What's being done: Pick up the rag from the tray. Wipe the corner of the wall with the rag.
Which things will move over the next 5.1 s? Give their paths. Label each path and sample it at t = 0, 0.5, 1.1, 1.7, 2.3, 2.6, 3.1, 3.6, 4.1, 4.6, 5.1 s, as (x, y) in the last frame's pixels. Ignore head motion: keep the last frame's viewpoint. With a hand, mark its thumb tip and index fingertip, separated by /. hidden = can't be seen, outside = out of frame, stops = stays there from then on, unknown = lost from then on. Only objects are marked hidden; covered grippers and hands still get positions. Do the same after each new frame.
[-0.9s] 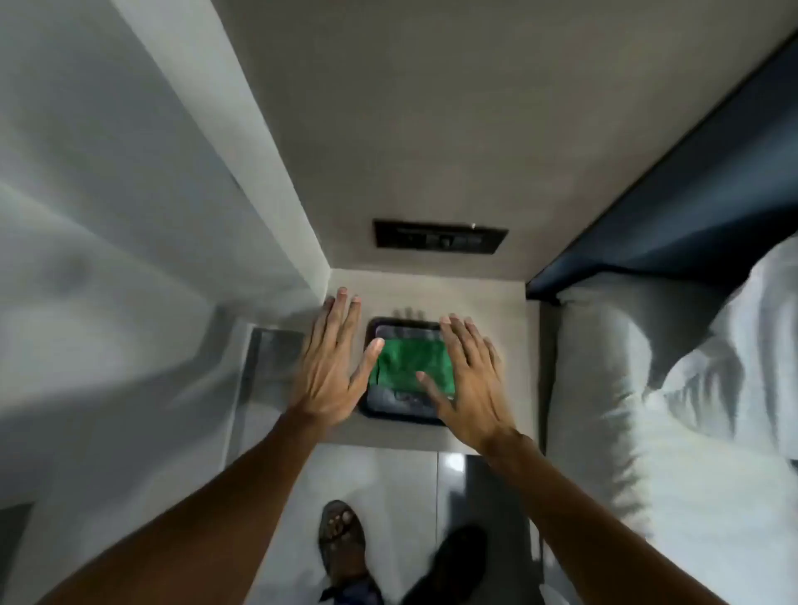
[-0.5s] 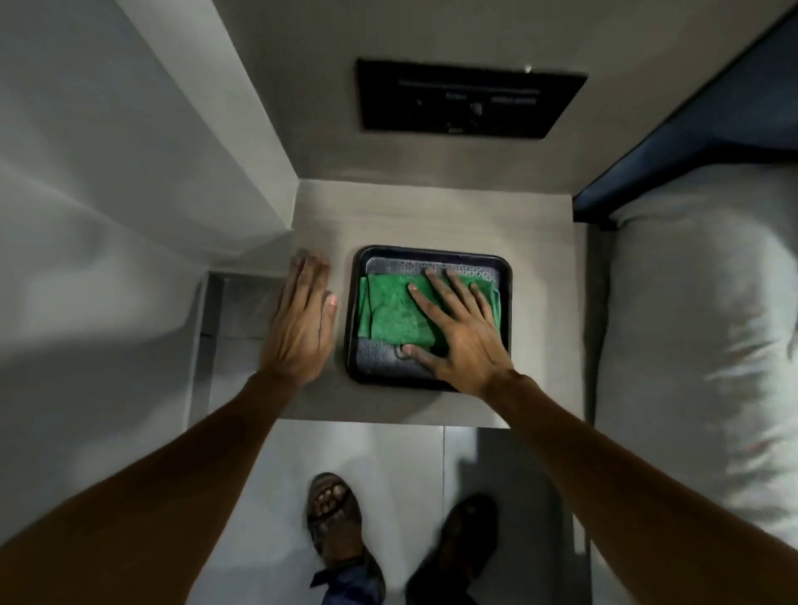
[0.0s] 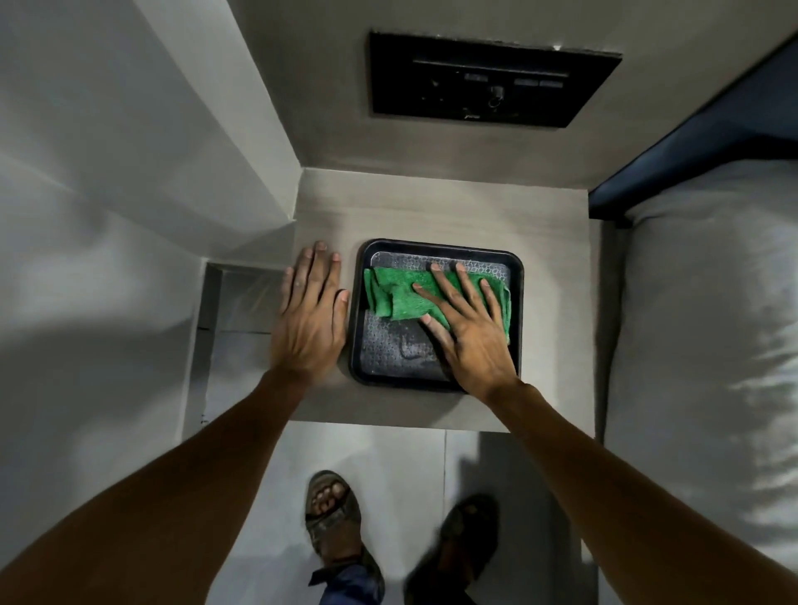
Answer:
green rag: (434, 297) (366, 271) (90, 474) (208, 464) (205, 441) (211, 404) (214, 403) (203, 449) (203, 458) (207, 415) (208, 421)
left hand: (338, 292)/(329, 252) (265, 340)/(249, 299) (178, 526)/(146, 513) (235, 513)/(212, 508) (232, 515)/(208, 513) (228, 520)/(208, 514) (231, 523)/(204, 515) (236, 523)/(204, 516) (233, 524)/(202, 514) (228, 526)/(197, 515) (226, 527)/(197, 514)
right hand: (425, 315)/(419, 279) (392, 267)/(379, 250) (147, 440)/(139, 419) (245, 470)/(219, 463) (226, 465)/(213, 448) (220, 425)/(217, 403) (219, 419)/(215, 399) (226, 458)/(209, 452) (224, 485)/(207, 471) (215, 441)/(210, 421) (226, 437)/(214, 422)

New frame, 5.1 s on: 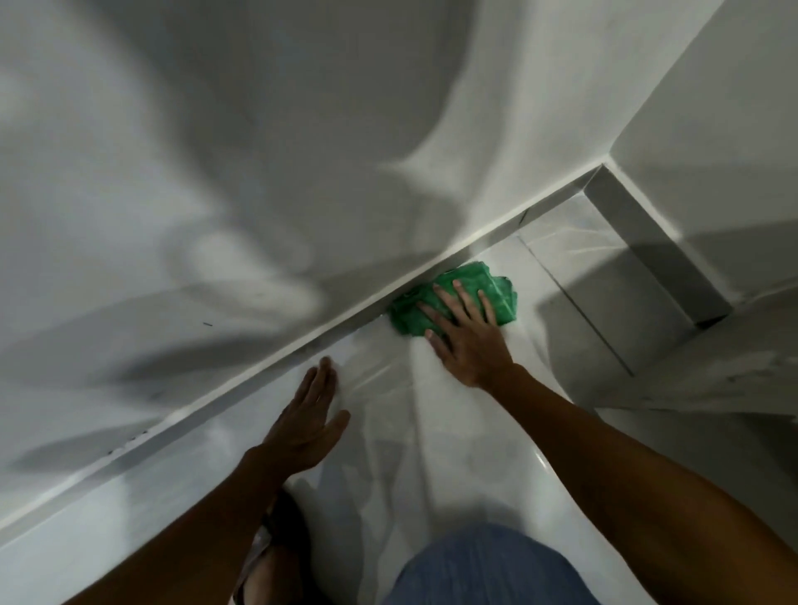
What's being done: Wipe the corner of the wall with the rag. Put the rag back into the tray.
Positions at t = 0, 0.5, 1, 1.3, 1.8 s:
green rag: (451, 299) (400, 335) (440, 405) outside hidden
left hand: (347, 413)/(325, 363) (342, 426)/(318, 386) (304, 435)/(294, 365) (564, 436)/(507, 280) unknown
right hand: (428, 331)/(426, 307) (383, 359)/(377, 351) (468, 383)/(447, 380) outside unknown

